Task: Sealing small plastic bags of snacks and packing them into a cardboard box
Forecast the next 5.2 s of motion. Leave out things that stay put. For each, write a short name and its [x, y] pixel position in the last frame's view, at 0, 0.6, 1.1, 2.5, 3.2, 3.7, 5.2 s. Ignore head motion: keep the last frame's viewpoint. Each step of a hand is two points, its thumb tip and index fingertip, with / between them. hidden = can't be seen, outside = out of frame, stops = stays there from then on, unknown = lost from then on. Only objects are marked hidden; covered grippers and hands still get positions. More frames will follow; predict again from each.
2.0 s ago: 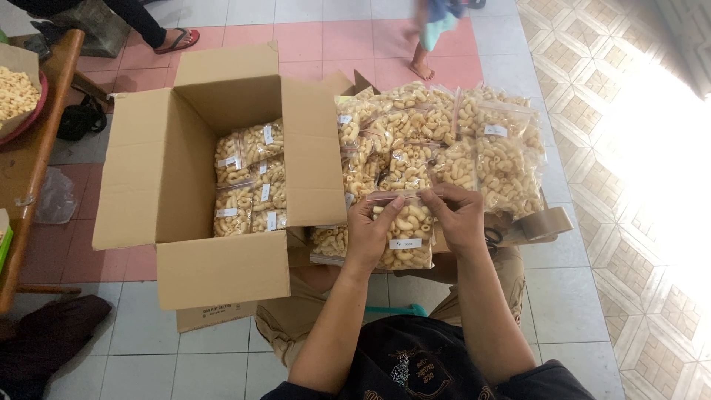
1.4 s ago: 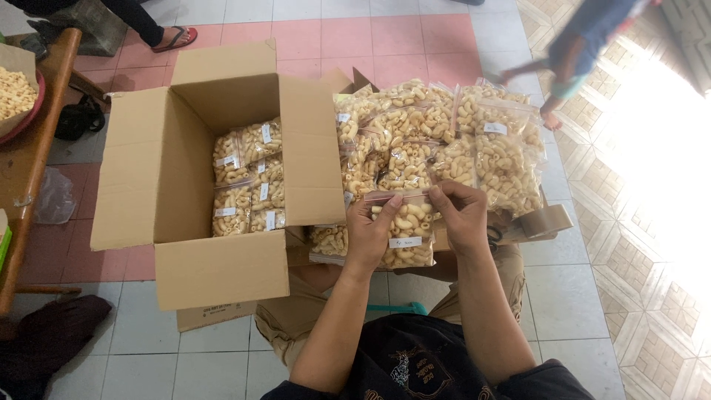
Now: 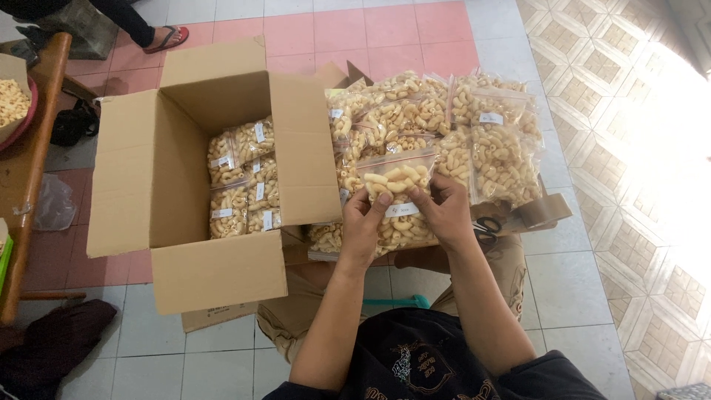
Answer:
clear zip bag of macaroni snacks with white label: [399, 194] [396, 194] [401, 193] [400, 199] [396, 185] [393, 178] [404, 180]
left hand: [387, 199]/[384, 185] [387, 197]/[384, 179] [392, 198]/[388, 179] [379, 187]/[384, 182] [401, 199]/[384, 176] [396, 199]/[375, 172] [412, 213]/[397, 178]
right hand: [410, 189]/[410, 186] [414, 189]/[415, 202] [416, 188]/[411, 189] [411, 188]/[412, 184] [413, 186]/[415, 177] [411, 192]/[413, 179] [413, 196]/[416, 183]

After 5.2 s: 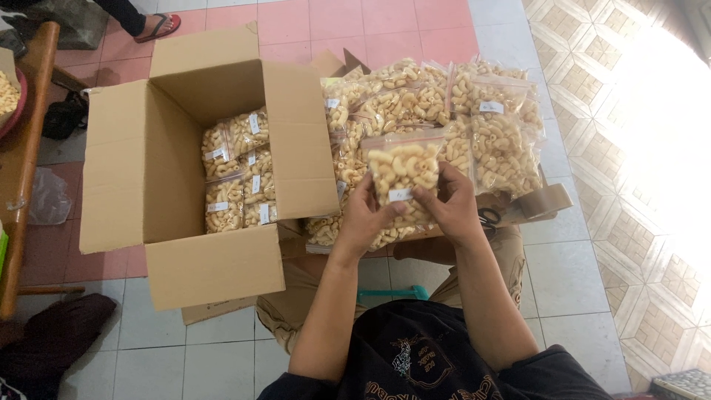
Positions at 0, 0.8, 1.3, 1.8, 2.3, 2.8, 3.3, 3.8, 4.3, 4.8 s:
clear zip bag of macaroni snacks with white label: [404, 173] [403, 200] [405, 206] [404, 203] [410, 201] [414, 209] [411, 211] [407, 208] stops
left hand: [412, 206]/[397, 171] [400, 188]/[399, 178] [407, 191]/[404, 180] [398, 184]/[395, 183] [386, 179]/[396, 182] [387, 180]/[402, 177] [406, 190]/[403, 190] [396, 184]/[398, 186] [380, 178]/[394, 177] [365, 173]/[384, 170]
right hand: [413, 189]/[416, 176] [410, 186]/[411, 182] [408, 184]/[413, 179] [413, 184]/[418, 183] [443, 167]/[434, 173] [418, 188]/[418, 183] [409, 190]/[414, 190] [430, 177]/[428, 181] [442, 168]/[432, 172] [438, 167]/[427, 167]

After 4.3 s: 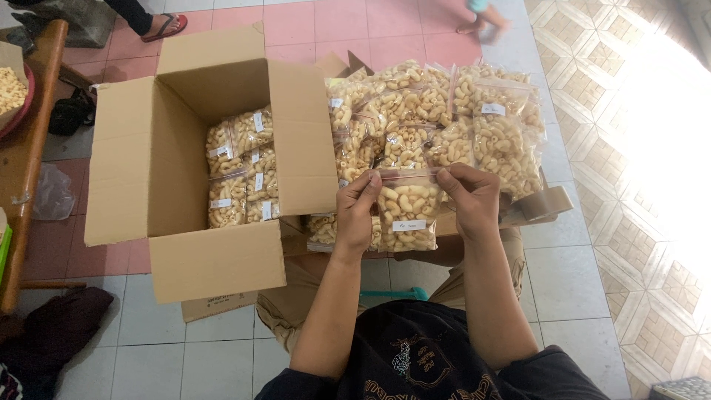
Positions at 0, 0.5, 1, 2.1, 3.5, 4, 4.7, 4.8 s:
clear zip bag of macaroni snacks with white label: [408, 209] [404, 208] [408, 200] [394, 173] [387, 158] [382, 163] [255, 179] [231, 177]
left hand: [382, 177]/[395, 177] [367, 173]/[386, 170] [408, 195]/[404, 175] [395, 190]/[387, 165] [395, 200]/[370, 163] [387, 195]/[368, 163] [218, 177]/[195, 152] [198, 176]/[178, 156]
right hand: [444, 168]/[434, 173] [440, 168]/[429, 168] [441, 164]/[432, 163] [407, 194]/[407, 175] [405, 190]/[407, 177] [405, 197]/[408, 182] [300, 200]/[295, 160] [273, 189]/[267, 150]

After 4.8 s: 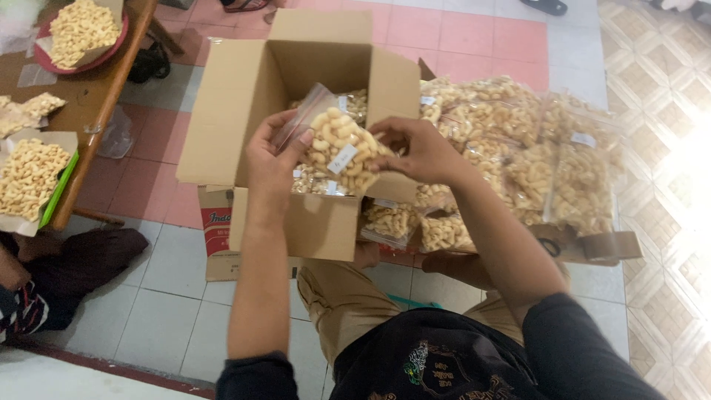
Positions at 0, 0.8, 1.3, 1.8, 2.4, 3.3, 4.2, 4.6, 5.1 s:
clear zip bag of macaroni snacks with white label: [337, 147] [314, 119] [327, 141] stops
left hand: [313, 138]/[295, 114] [282, 121]/[286, 118] [300, 141]/[290, 125] [291, 145]/[284, 125] [289, 142]/[286, 126] [303, 153]/[304, 141] stops
right hand: [370, 167]/[371, 129] [339, 126]/[351, 111] [348, 140]/[338, 128] [353, 144]/[339, 129] [340, 148]/[327, 149] [344, 155]/[340, 133] [355, 156]/[344, 132] stops

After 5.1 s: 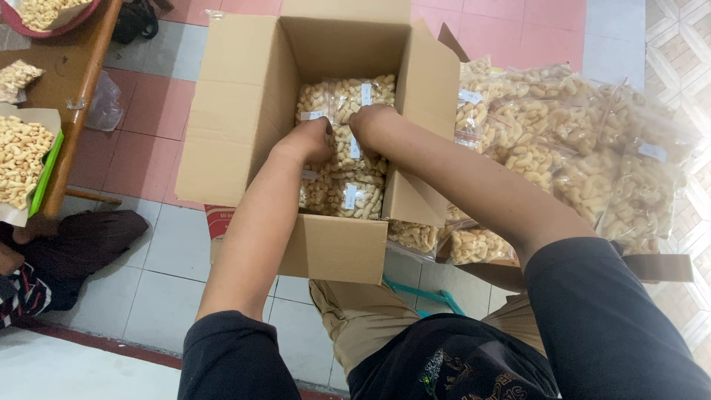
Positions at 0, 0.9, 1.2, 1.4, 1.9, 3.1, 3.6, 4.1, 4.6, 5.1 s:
clear zip bag of macaroni snacks with white label: [650, 163] [650, 163] [650, 163] [650, 163] [637, 173] [560, 207] [565, 222] [561, 231] [561, 242] [561, 247]
left hand: [324, 157]/[328, 138] [334, 109]/[333, 97] [445, 128]/[445, 104] [539, 179]/[527, 150] [597, 256]/[599, 229] [557, 221]/[546, 191] [553, 219]/[546, 195] [549, 220]/[546, 202] [558, 223]/[552, 220] [556, 229]/[549, 226]
right hand: [383, 157]/[370, 130] [355, 120]/[361, 93] [476, 130]/[496, 111] [546, 152]/[568, 139] [623, 180]/[661, 180] [576, 219]/[574, 213] [594, 204]/[582, 210] [587, 203]/[578, 210] [555, 227]/[568, 219] [558, 235]/[570, 228]

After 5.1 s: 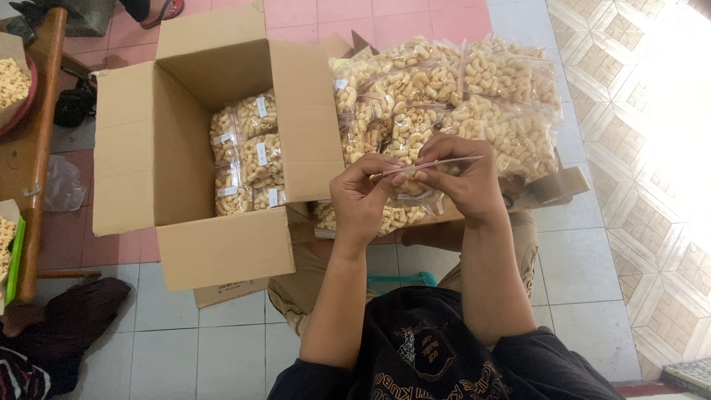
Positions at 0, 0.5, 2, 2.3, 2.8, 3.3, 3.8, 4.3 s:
clear zip bag of macaroni snacks with white label: [416, 187] [416, 188] [413, 187] [414, 190] [404, 197] [407, 194] [408, 197] [411, 190]
right hand: [411, 177]/[423, 168] [412, 179]/[425, 174] [422, 167]/[426, 162] [421, 164]/[425, 158] [433, 160]/[433, 153] [441, 151]/[436, 154] [408, 177]/[415, 175] [435, 152]/[431, 157]

